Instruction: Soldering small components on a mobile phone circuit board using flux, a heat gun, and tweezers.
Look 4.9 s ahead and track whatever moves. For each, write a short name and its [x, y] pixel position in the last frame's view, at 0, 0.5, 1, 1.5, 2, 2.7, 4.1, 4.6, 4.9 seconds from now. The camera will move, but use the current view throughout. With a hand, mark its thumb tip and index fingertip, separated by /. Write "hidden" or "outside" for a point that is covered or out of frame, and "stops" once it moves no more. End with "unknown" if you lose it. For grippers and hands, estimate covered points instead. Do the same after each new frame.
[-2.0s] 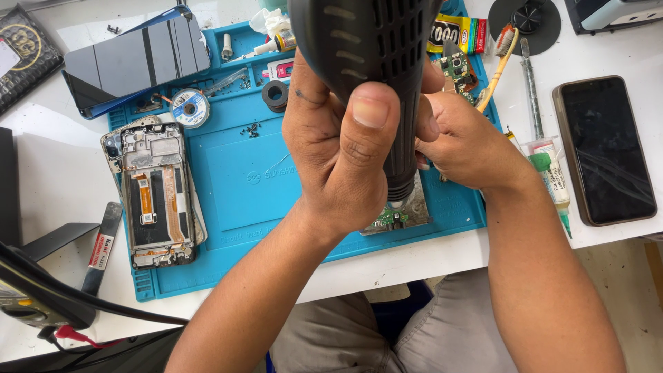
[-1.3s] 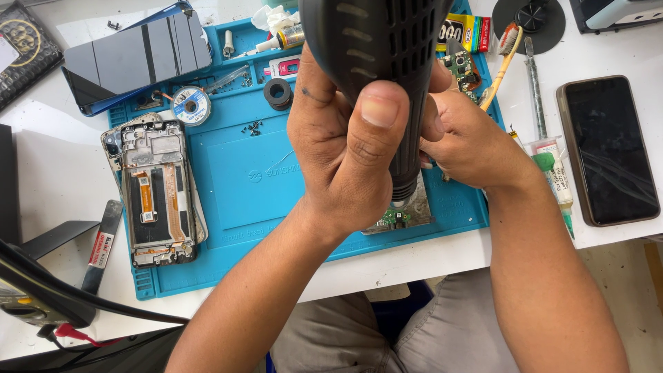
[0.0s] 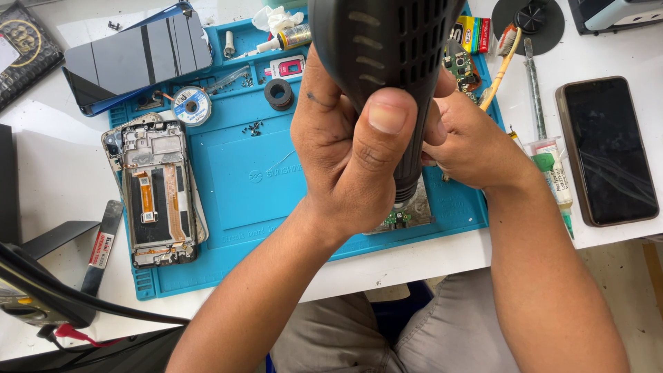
black heat gun: [399, 73] [400, 73] [399, 72] [402, 75] [405, 79] [410, 87] stops
left hand: [398, 103]/[399, 56] [399, 103]/[401, 53] [396, 103]/[399, 61] [401, 106]/[402, 57] [400, 109]/[403, 63] [406, 119]/[404, 65] [403, 116]/[401, 64] [404, 117]/[401, 59] [407, 120]/[403, 60]
right hand: [401, 125]/[432, 147] [399, 120]/[429, 145] [397, 122]/[422, 142] [397, 116]/[422, 140] [398, 110]/[401, 104] [403, 137]/[399, 98] [397, 110]/[403, 126] [397, 118]/[422, 136] [399, 117]/[414, 126]

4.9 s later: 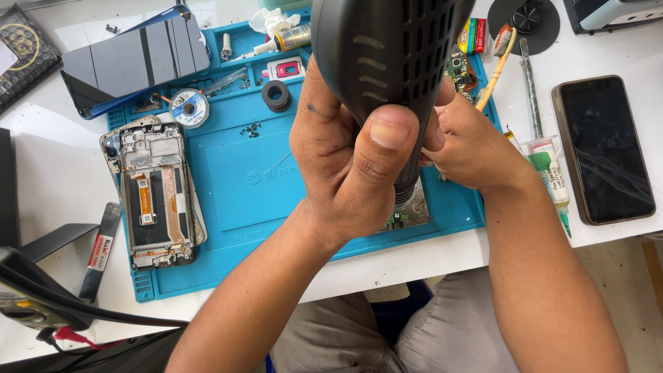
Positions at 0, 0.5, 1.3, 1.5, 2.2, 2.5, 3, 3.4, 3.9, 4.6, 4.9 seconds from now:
right hand: [395, 117]/[411, 126] [400, 135]/[397, 98] [400, 138]/[393, 97] [400, 133]/[395, 97] [401, 136]/[395, 99] [399, 135]/[395, 98] [401, 137]/[393, 101] [400, 139]/[395, 102] [403, 135]/[399, 121] [402, 136]/[395, 107] [396, 130]/[398, 99]

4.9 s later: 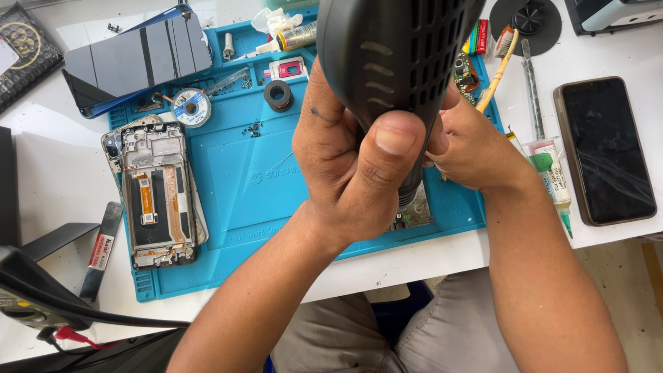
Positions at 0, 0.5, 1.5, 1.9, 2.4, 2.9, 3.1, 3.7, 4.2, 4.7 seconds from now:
black heat gun: [406, 92] [404, 97] [403, 105] [401, 104] [402, 105] [400, 104] [399, 105] [399, 104] [397, 101] [389, 97]
metal tweezers: hidden hidden hidden hidden hidden hidden hidden hidden [467, 89] [489, 129]
left hand: [405, 124]/[395, 63] [402, 129]/[396, 72] [400, 141]/[392, 76] [398, 140]/[391, 82] [398, 142]/[391, 76] [398, 142]/[390, 82] [396, 143]/[390, 80] [398, 141]/[391, 79] [393, 135]/[381, 72] [390, 133]/[381, 81]
right hand: [398, 131]/[400, 100] [400, 134]/[410, 114] [399, 133]/[408, 119] [401, 133]/[410, 119] [403, 136]/[415, 128] [403, 135]/[409, 125] [402, 132]/[410, 125] [420, 133]/[425, 137] [469, 92]/[457, 81] [484, 131]/[483, 121]

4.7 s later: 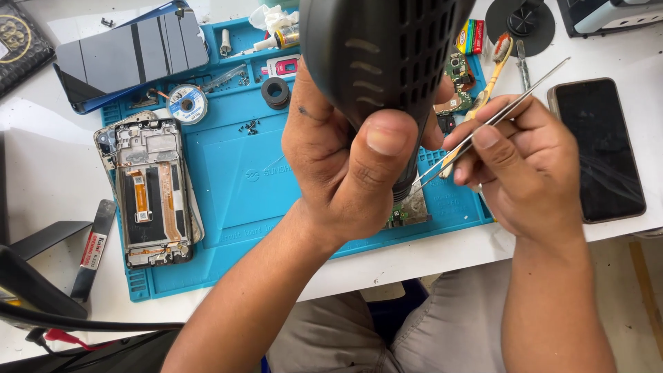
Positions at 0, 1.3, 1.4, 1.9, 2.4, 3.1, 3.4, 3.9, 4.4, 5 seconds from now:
black heat gun: [394, 91] [396, 97] [395, 98] [396, 98] [394, 99] [375, 90] [374, 89] [372, 92] [319, 72] [180, 76]
metal tweezers: [487, 126] [463, 130] [463, 130] [465, 131] [465, 132] [476, 138] [476, 139] [469, 140] [542, 137] [624, 140]
left hand: [395, 126]/[385, 75] [397, 133]/[367, 43] [395, 133]/[369, 47] [397, 132]/[367, 39] [396, 132]/[366, 40] [371, 125]/[363, 77] [370, 121]/[365, 71] [370, 129]/[359, 79] [290, 111]/[361, 60] outside
right hand: [482, 129]/[481, 119] [449, 138]/[452, 133] [449, 137]/[453, 133] [450, 141]/[452, 134] [451, 140]/[454, 135] [467, 142]/[470, 136] [466, 143]/[471, 138] [456, 146]/[462, 141] [551, 135]/[554, 127] [644, 134]/[644, 133]

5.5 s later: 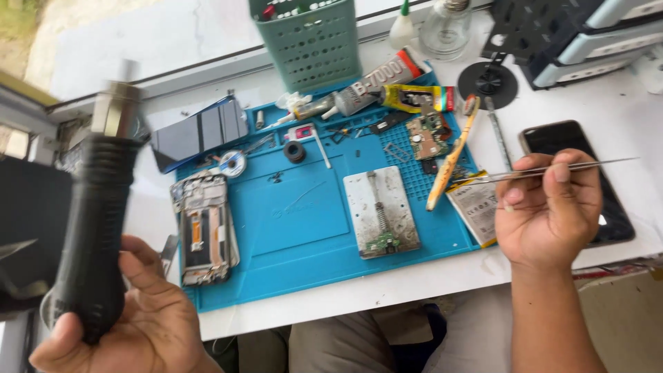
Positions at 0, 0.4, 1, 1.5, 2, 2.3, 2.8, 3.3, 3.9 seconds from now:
black heat gun: [101, 216] outside outside [35, 318] [47, 329] [47, 329] hidden hidden hidden
metal tweezers: [549, 171] [532, 176] [534, 175] [533, 174] [529, 175] [520, 178] [539, 170] [503, 170] [508, 172]
left hand: [66, 316]/[73, 261] outside outside [21, 355]/[55, 319] outside/[77, 334] [65, 344]/[78, 328] [345, 163]/[329, 140] [360, 182]/[352, 164] [362, 187]/[355, 167]
right hand: [554, 170]/[559, 164] [550, 171]/[553, 170] [545, 168]/[547, 169] [536, 170]/[540, 170] [529, 174]/[535, 171] [524, 182]/[520, 170] [541, 172]/[535, 163] [502, 177]/[494, 169] [510, 181]/[509, 174]

